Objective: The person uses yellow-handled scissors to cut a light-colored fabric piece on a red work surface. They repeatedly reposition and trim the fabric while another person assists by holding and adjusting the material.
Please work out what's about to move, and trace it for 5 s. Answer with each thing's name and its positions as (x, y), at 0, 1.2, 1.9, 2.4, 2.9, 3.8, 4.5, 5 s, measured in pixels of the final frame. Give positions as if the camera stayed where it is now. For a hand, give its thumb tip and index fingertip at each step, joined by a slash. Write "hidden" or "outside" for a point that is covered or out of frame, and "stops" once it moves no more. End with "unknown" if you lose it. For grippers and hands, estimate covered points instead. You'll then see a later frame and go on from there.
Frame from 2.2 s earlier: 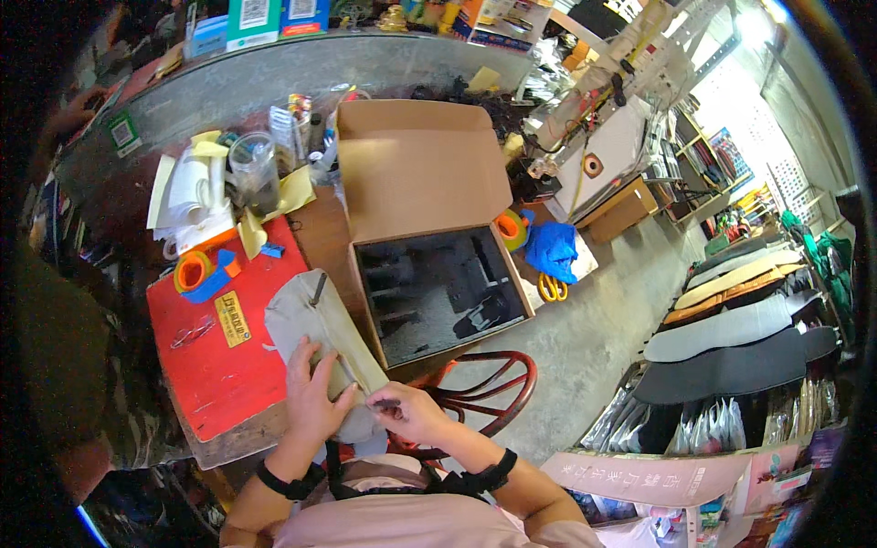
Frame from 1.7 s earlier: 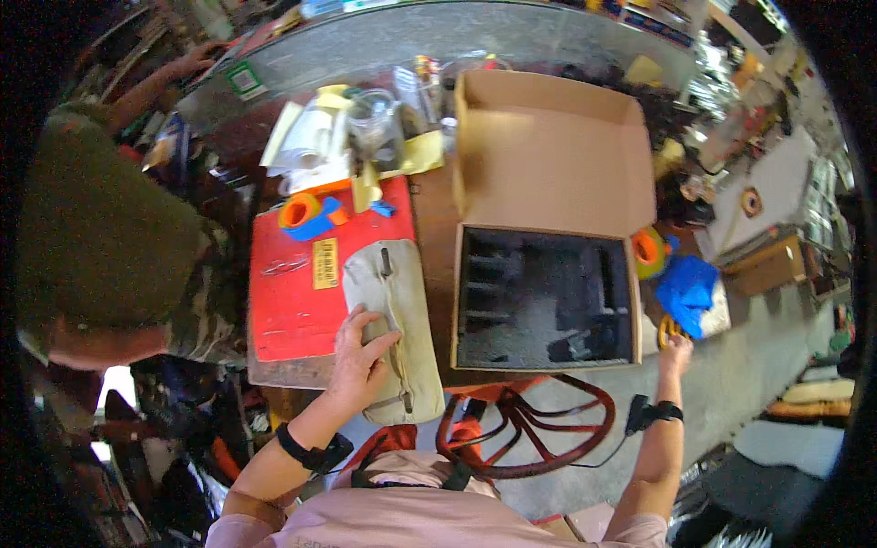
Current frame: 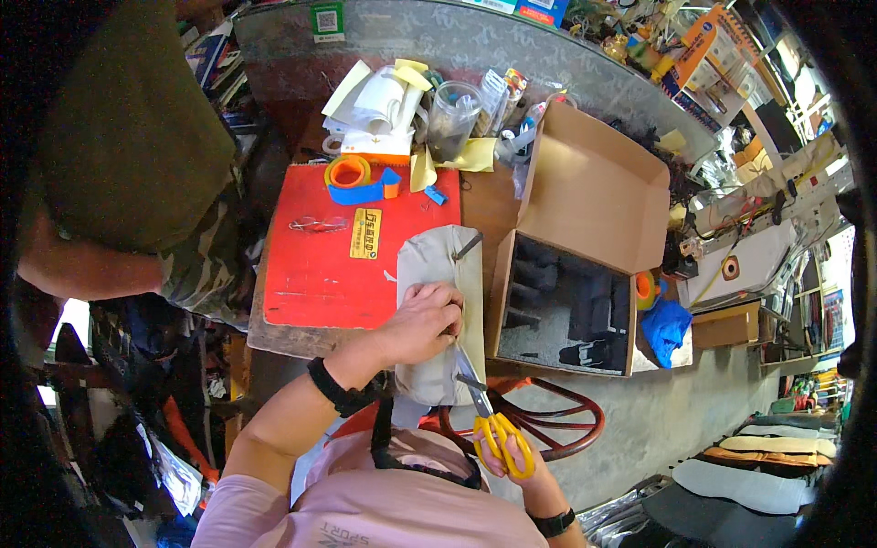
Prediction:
yellow-handled scissors: (488, 414) (488, 404) (515, 381) (483, 346) (488, 341) (477, 334) (480, 303) (474, 290)
left hand: (449, 337)/(452, 332) (449, 337)/(450, 332) (444, 323)/(453, 284) (442, 321)/(454, 287) (444, 329)/(460, 303) (448, 321)/(457, 298) (439, 282)/(432, 246) (452, 289)/(442, 248)
right hand: (514, 435)/(478, 438) (510, 421)/(476, 433) (525, 410)/(499, 406) (510, 355)/(485, 375) (515, 335)/(497, 374) (477, 362)/(481, 358) (518, 304)/(483, 337) (512, 287)/(480, 324)

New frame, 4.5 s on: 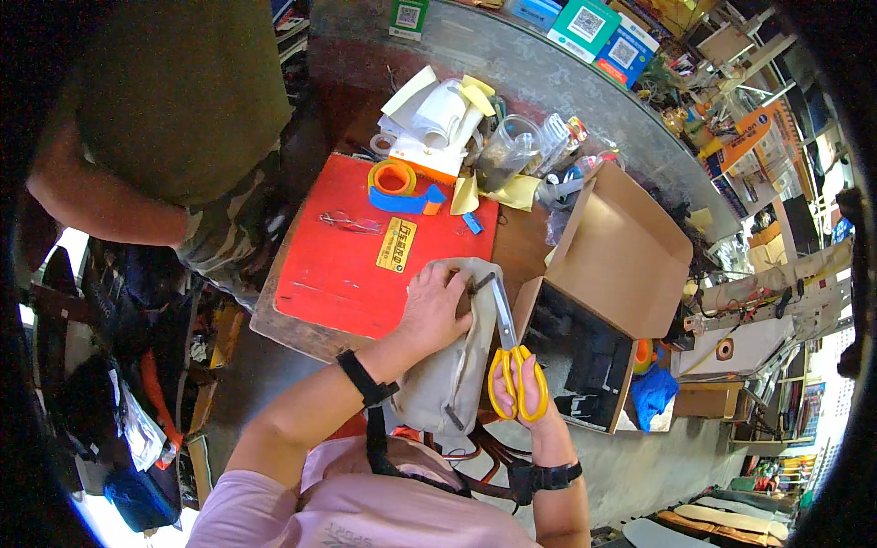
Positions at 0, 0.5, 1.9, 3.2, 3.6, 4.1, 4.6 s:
headrest with light grey fabric cover: (445, 345) (454, 348) (462, 347) (469, 356) stops
yellow-handled scissors: (510, 349) (510, 338) (540, 340) (531, 420) (478, 496) (481, 489) (509, 411)
left hand: (465, 314)/(467, 277) (475, 323)/(476, 282) (455, 299)/(464, 279) (431, 437)/(442, 421) (437, 439)/(444, 423) (437, 440)/(442, 425) (437, 440)/(445, 433)
right hand: (538, 353)/(495, 375) (536, 335)/(496, 363) (503, 356)/(522, 353) (526, 430)/(517, 442) (475, 515)/(465, 513) (476, 510)/(470, 508) (470, 428)/(494, 428)

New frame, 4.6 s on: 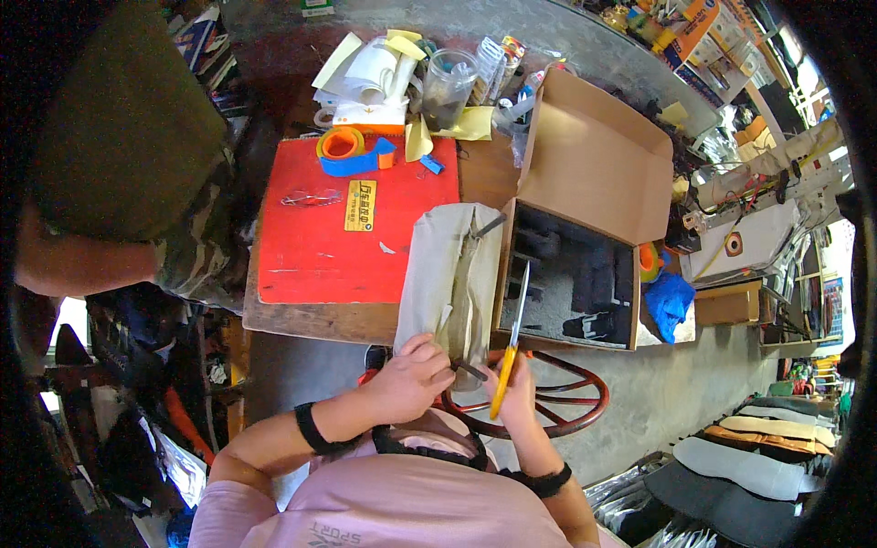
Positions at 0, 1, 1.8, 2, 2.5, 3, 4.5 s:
headrest with light grey fabric cover: (449, 295) (430, 295) (445, 292) (442, 296) (441, 296) (442, 296) (431, 292)
yellow-handled scissors: (513, 345) (482, 279) (507, 283) (507, 319) (493, 306) (491, 303) (501, 261)
left hand: (439, 391)/(444, 381) (419, 299)/(416, 277) (412, 229)/(407, 221) (412, 226)/(405, 221) (411, 227)/(405, 223) (413, 230)/(407, 223) (390, 246)/(394, 215)
right hand: (475, 371)/(502, 366) (473, 308)/(490, 290) (489, 307)/(503, 302) (493, 340)/(504, 343) (491, 310)/(495, 337) (491, 305)/(494, 338) (495, 272)/(494, 273)

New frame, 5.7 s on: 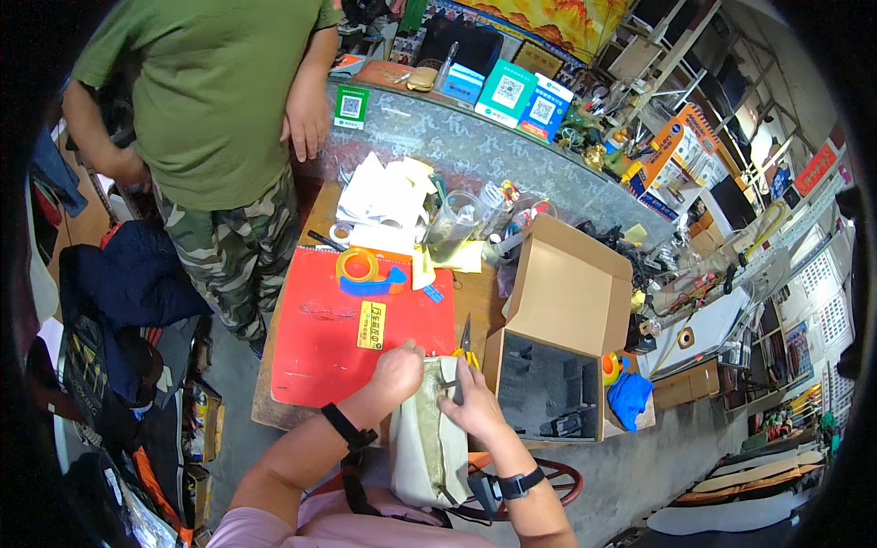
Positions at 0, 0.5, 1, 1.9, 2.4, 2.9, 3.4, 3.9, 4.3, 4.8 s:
headrest with light grey fabric cover: (430, 432) (431, 422) (435, 430) (426, 405) (420, 416) (411, 412) (415, 419) (413, 426) stops
left hand: (420, 364)/(416, 362) (414, 359)/(415, 352) (396, 466)/(395, 433) (390, 396)/(395, 353) (411, 354)/(416, 349) (423, 343)/(407, 345) (442, 351)/(437, 356) (436, 356)/(431, 360) (427, 354)/(403, 350) (407, 373)/(387, 367)
right hand: (445, 395)/(469, 359) (471, 374)/(472, 375) (458, 479)/(457, 467) (445, 463)/(441, 454) (456, 381)/(470, 347) (447, 378)/(458, 344) (458, 376)/(461, 351) (461, 367)/(455, 362) (450, 375)/(445, 377) (453, 390)/(444, 384)

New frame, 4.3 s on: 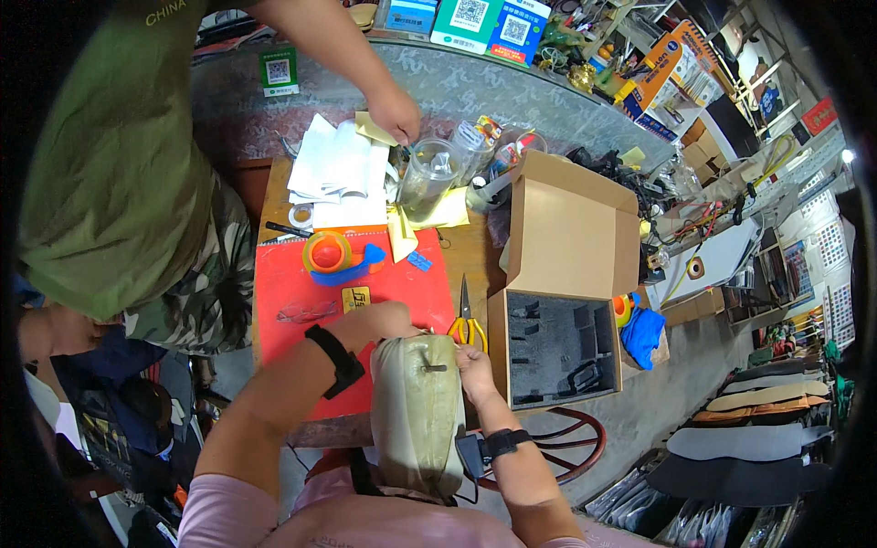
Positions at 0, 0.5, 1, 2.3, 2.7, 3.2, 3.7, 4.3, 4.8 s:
headrest with light grey fabric cover: (418, 411) (419, 414) (410, 414) (412, 404) (431, 336) (423, 375) (419, 379) (394, 365) (399, 375)
left hand: (423, 337)/(397, 336) (406, 366)/(383, 362) (378, 357)/(368, 352) (373, 354)/(384, 352) (387, 328)/(411, 268) (366, 381)/(406, 314) (387, 399)/(407, 319) (368, 349)/(379, 305) (382, 348)/(391, 323)
right hand: (453, 349)/(448, 352) (459, 366)/(449, 360) (447, 366)/(440, 360) (446, 353)/(438, 346) (488, 335)/(486, 305) (451, 425)/(472, 361) (442, 389)/(453, 340) (416, 373)/(424, 317) (444, 371)/(445, 357)

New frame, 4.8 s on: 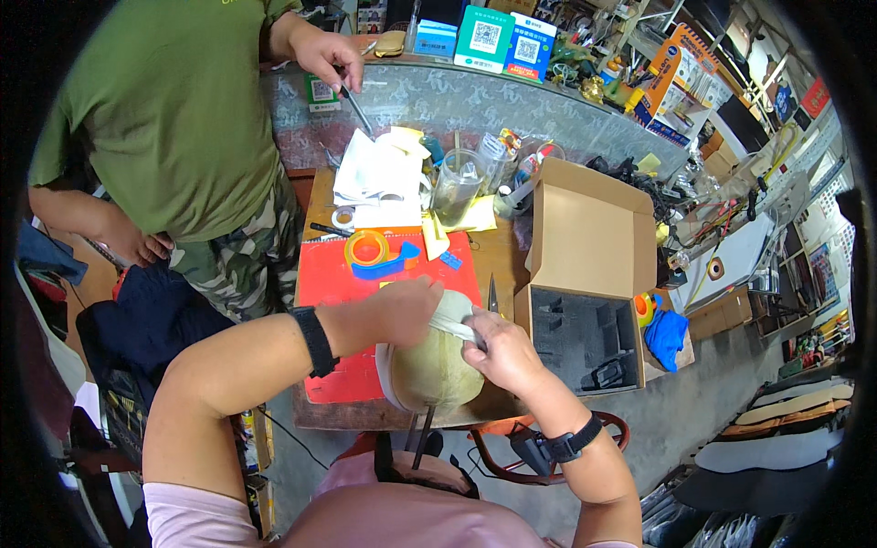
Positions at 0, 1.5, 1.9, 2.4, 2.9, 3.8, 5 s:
headrest with light grey fabric cover: (430, 349) (431, 370) (432, 369) (441, 364) (408, 354) (386, 386) (382, 392)
slim silver utility knife: (355, 105) (355, 105) (355, 105) (355, 105) (355, 105) (355, 105) (438, 294)
left hand: (416, 326)/(425, 304) (445, 320)/(450, 317) (440, 311)/(455, 311) (406, 356)/(405, 314) (383, 352)/(380, 313) (407, 387)/(377, 335) (420, 393)/(392, 322)
right hand: (471, 344)/(472, 331) (474, 330)/(464, 317) (471, 323)/(459, 314) (484, 320)/(473, 315) (470, 329)/(459, 322) (446, 395)/(444, 394) (458, 281)/(423, 286)

